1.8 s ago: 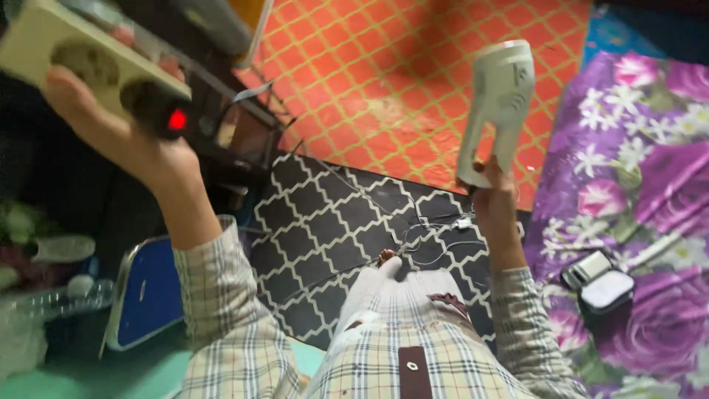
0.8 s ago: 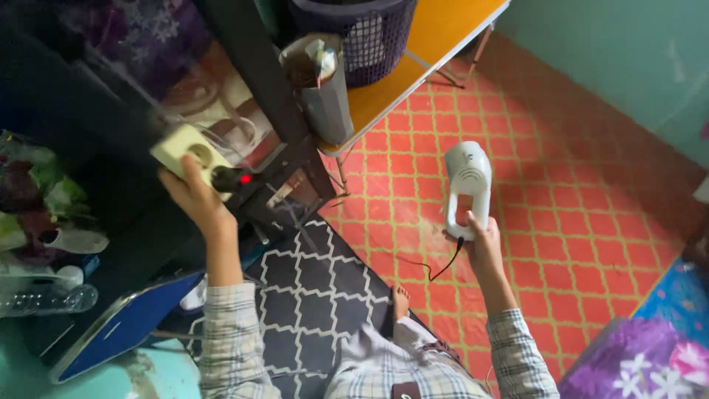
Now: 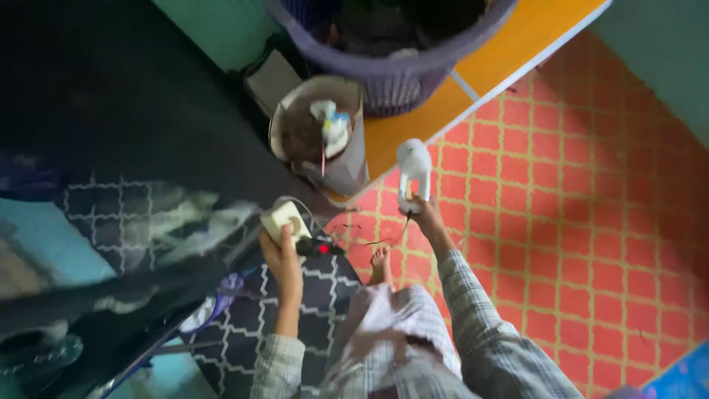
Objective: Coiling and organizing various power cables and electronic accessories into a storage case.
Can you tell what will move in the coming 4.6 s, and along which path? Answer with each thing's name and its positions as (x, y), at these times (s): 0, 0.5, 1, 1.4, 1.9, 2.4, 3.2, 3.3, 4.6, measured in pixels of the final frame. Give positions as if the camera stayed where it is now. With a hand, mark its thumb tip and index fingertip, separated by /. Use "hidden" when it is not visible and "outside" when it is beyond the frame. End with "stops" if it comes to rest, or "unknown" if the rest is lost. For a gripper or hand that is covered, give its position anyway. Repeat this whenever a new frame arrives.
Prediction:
cream power strip with black plug: (287, 225) (319, 197) (310, 205) (299, 212) (270, 218) (242, 235) (263, 234) (268, 224) (291, 141)
white handheld iron: (413, 172) (381, 141) (380, 132) stops
long grey extension cord: (299, 204) (298, 197) (297, 189) (296, 183) (264, 211) (223, 247) (156, 265) (177, 256) (269, 110)
left hand: (285, 231)/(277, 225) (320, 193)/(314, 197) (312, 200)/(306, 206) (298, 205)/(294, 210) (266, 238)/(268, 221) (266, 246)/(233, 240) (139, 314)/(135, 301) (148, 296)/(149, 284) (288, 198)/(280, 210)
right hand: (415, 196)/(420, 190) (385, 146)/(396, 134) (382, 148)/(388, 124) (388, 134)/(396, 111) (299, 248)/(234, 190) (285, 260)/(205, 208) (304, 253)/(230, 221) (309, 243)/(242, 210) (282, 25)/(287, 32)

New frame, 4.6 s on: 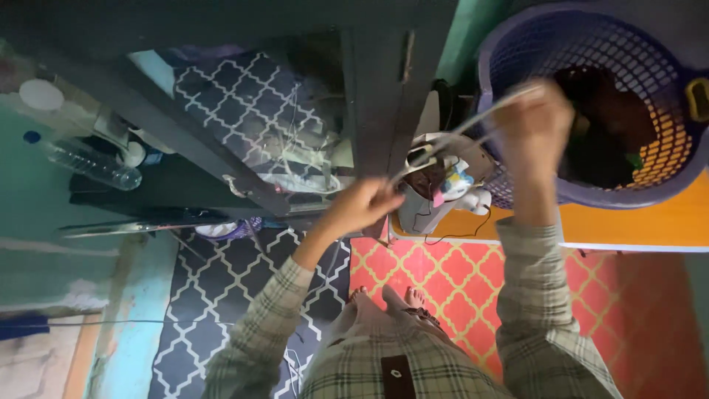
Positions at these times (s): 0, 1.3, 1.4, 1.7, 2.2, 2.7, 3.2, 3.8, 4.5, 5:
long grey extension cord: (449, 137) (360, 181) (362, 184) (385, 180) (348, 184) (381, 156) (316, 126) outside outside outside
left hand: (401, 201)/(384, 205) (335, 207)/(332, 207) (342, 200)/(325, 210) (329, 221)/(331, 203) (314, 200)/(309, 200) (334, 191)/(323, 188) (297, 147)/(285, 145) (149, 103)/(145, 106) outside outside
right hand: (517, 97)/(513, 102) (332, 228)/(331, 174) (325, 223)/(328, 168) (461, 131)/(438, 145) (378, 199)/(383, 175) (421, 152)/(421, 145) (342, 170)/(342, 96) outside outside outside

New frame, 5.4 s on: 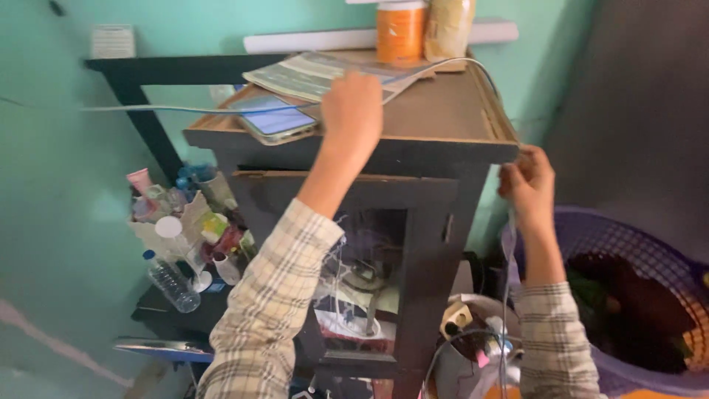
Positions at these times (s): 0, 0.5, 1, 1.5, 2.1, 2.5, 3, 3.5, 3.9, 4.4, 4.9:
long grey extension cord: (454, 61) (491, 147) (487, 238) (487, 238) hidden hidden hidden hidden hidden hidden hidden
left hand: (372, 91)/(368, 94) (366, 94)/(362, 80) (424, 274)/(425, 259) outside outside outside outside outside outside unknown
right hand: (507, 159)/(509, 149) (467, 206)/(482, 187) (501, 302)/(530, 268) outside outside outside outside outside outside unknown

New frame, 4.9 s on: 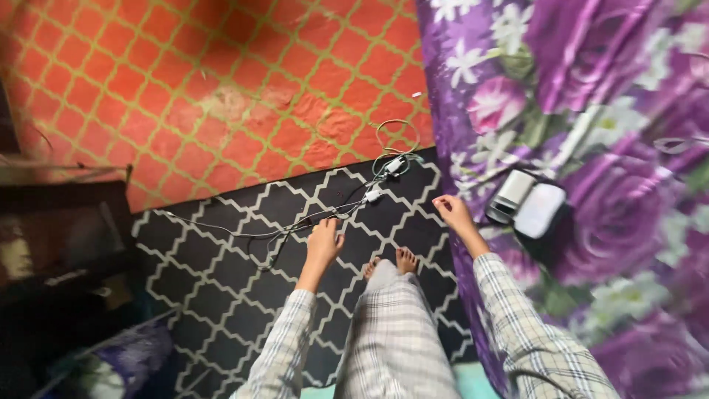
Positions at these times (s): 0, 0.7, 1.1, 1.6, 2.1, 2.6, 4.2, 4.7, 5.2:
bundle of white chargers and cables: (383, 181) (387, 180) (383, 178) (383, 179) (372, 182) (313, 190) hidden hidden hidden
left hand: (343, 235)/(337, 220) (376, 200)/(376, 191) (372, 190)/(364, 180) (374, 186)/(369, 180) (368, 188)/(363, 179) (325, 189)/(323, 175) unknown
right hand: (435, 200)/(436, 199) (394, 181)/(395, 174) (405, 167)/(403, 161) (398, 183)/(399, 170) (378, 181)/(378, 181) (332, 183)/(329, 182) unknown

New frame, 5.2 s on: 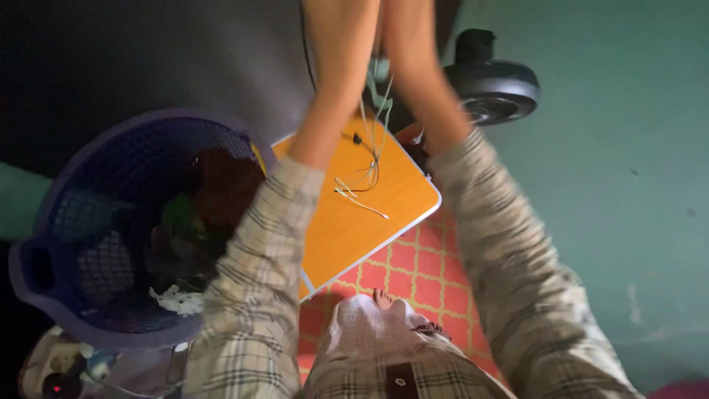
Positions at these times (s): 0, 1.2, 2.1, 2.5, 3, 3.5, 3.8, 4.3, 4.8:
bundle of white chargers and cables: (374, 111) (353, 149) (335, 239) stops
left hand: (376, 8)/outside (351, 163)/(356, 162) outside outside outside outside outside outside outside

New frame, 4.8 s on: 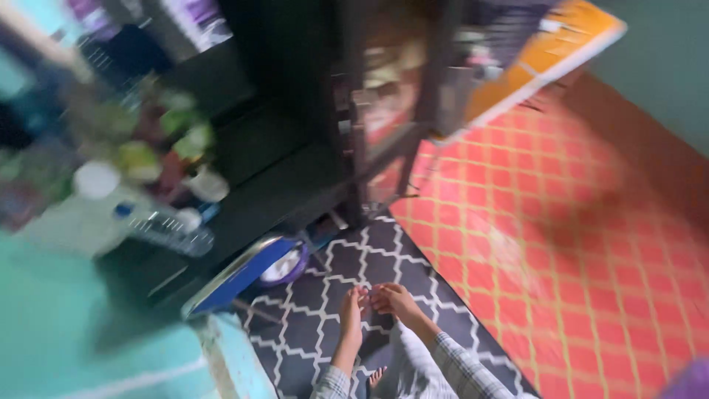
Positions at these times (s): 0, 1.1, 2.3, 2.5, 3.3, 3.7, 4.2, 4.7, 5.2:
left hand: (355, 288)/(361, 286) (624, 166)/(626, 168) outside outside outside outside outside outside outside
right hand: (382, 287)/(374, 290) (667, 187)/(651, 185) outside outside outside outside outside outside outside

